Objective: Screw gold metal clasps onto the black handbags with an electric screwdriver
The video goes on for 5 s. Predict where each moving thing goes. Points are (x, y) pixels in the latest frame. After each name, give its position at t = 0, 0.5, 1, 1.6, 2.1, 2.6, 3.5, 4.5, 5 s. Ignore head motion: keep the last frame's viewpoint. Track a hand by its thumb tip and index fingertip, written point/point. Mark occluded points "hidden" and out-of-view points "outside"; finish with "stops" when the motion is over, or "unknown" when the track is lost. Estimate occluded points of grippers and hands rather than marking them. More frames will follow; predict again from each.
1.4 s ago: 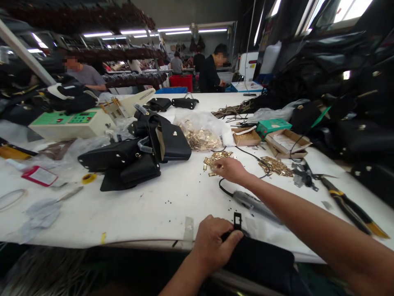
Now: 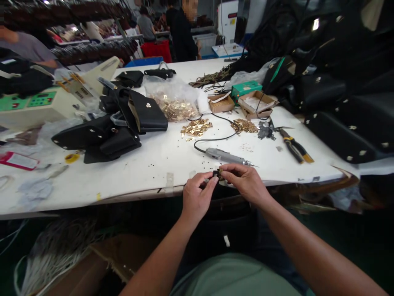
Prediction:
left hand: (215, 179)/(215, 175) (216, 178)/(218, 173) (213, 179)/(214, 175) (214, 181)/(215, 180) (214, 182)/(216, 182) (216, 181)/(216, 184) (213, 185)/(216, 177) stops
right hand: (221, 173)/(219, 170) (219, 176)/(216, 173) (218, 176)/(213, 175) (219, 180)/(213, 178) (220, 181)/(214, 181) (217, 177)/(217, 183) (222, 183)/(216, 180) (220, 176)/(218, 180) (218, 175)/(216, 178)

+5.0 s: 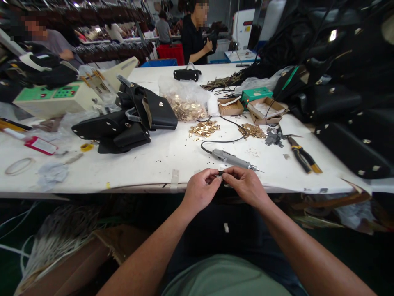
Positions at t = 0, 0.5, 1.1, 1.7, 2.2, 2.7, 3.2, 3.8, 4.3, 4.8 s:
black handbag with gold zipper: (225, 219) (223, 216) (224, 214) (231, 236) (229, 226) (228, 215) (229, 215) (227, 213) (228, 211) (224, 212)
gold clasp frame: (221, 174) (220, 173) (222, 174) (228, 195) (222, 180) (221, 173) stops
left hand: (220, 178)/(222, 174) (219, 175)/(221, 175) (219, 174)/(222, 177) (229, 212)/(216, 216) (224, 190)/(218, 198) (223, 181)/(216, 182) (219, 180)/(218, 181) stops
right hand: (224, 174)/(221, 178) (223, 173)/(221, 179) (225, 172)/(223, 179) (228, 186)/(230, 195) (223, 177)/(224, 181) (222, 169)/(223, 174) (221, 170)/(221, 174) (223, 175)/(220, 174) stops

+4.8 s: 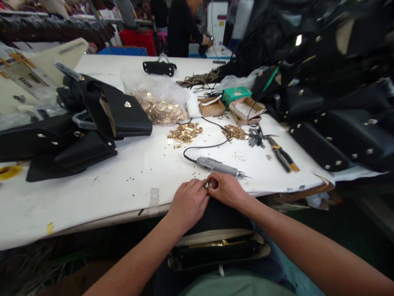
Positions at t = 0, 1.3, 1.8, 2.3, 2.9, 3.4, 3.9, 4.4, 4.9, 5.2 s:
black handbag with gold zipper: (219, 235) (217, 215) (214, 224) (220, 235) (220, 235) (220, 235) (220, 232) stops
gold clasp backplate: hidden (245, 134) (241, 134) (212, 175) (206, 184) stops
left hand: (208, 197)/(209, 195) (204, 195)/(210, 189) (205, 197)/(210, 191) (208, 198)/(211, 193) (209, 197)/(211, 192) (208, 197)/(211, 190) (207, 198)/(211, 189) stops
right hand: (212, 188)/(209, 185) (245, 135)/(245, 136) (243, 138)/(241, 137) (215, 181)/(212, 177) (206, 180)/(205, 182) (206, 181)/(204, 182) (211, 181)/(206, 183) (210, 181)/(205, 182) (211, 181)/(206, 183) (217, 174)/(214, 170)

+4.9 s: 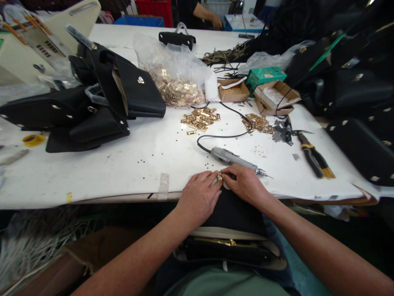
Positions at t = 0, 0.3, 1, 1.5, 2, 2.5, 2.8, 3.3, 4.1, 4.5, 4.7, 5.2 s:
gray electric screwdriver: (235, 160) (235, 160) (319, 117) (300, 121) (300, 123) (255, 146) (253, 147) (255, 148) (258, 149) stops
right hand: (224, 175)/(218, 176) (233, 168)/(229, 164) (307, 115)/(299, 121) (281, 116)/(278, 126) (281, 116)/(278, 127) (236, 145)/(236, 157) (232, 146)/(233, 159) (233, 146)/(234, 158) (237, 147)/(237, 160) (237, 148)/(237, 162) (237, 148)/(237, 162) (239, 145)/(239, 160)

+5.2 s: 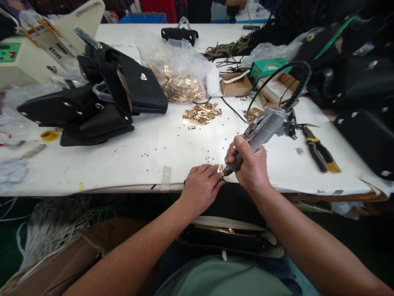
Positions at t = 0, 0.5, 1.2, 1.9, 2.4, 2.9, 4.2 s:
gray electric screwdriver: (255, 139) (250, 130) (234, 135) (248, 128) (333, 113) (306, 116) (314, 111)
right hand: (235, 136)/(236, 152) (227, 130)/(230, 144) (213, 146)/(219, 155) (227, 133)/(228, 145) (309, 108)/(301, 124) (287, 111)/(283, 123) (299, 103)/(290, 118)

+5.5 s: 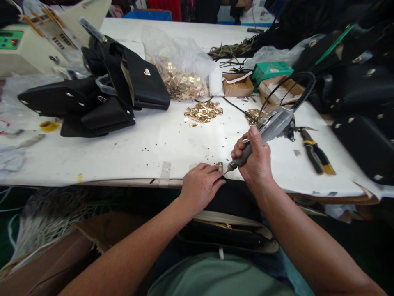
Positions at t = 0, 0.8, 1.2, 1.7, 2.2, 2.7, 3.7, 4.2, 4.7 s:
gray electric screwdriver: (260, 138) (263, 128) (258, 129) (257, 137) (258, 138) (257, 139) (254, 138) (254, 144) (248, 147)
right hand: (253, 127)/(247, 140) (250, 122)/(246, 135) (244, 123)/(242, 136) (244, 131)/(240, 145) (242, 133)/(239, 146) (243, 134)/(239, 146) (237, 134)/(235, 147) (229, 147)/(229, 159) (218, 154)/(224, 161)

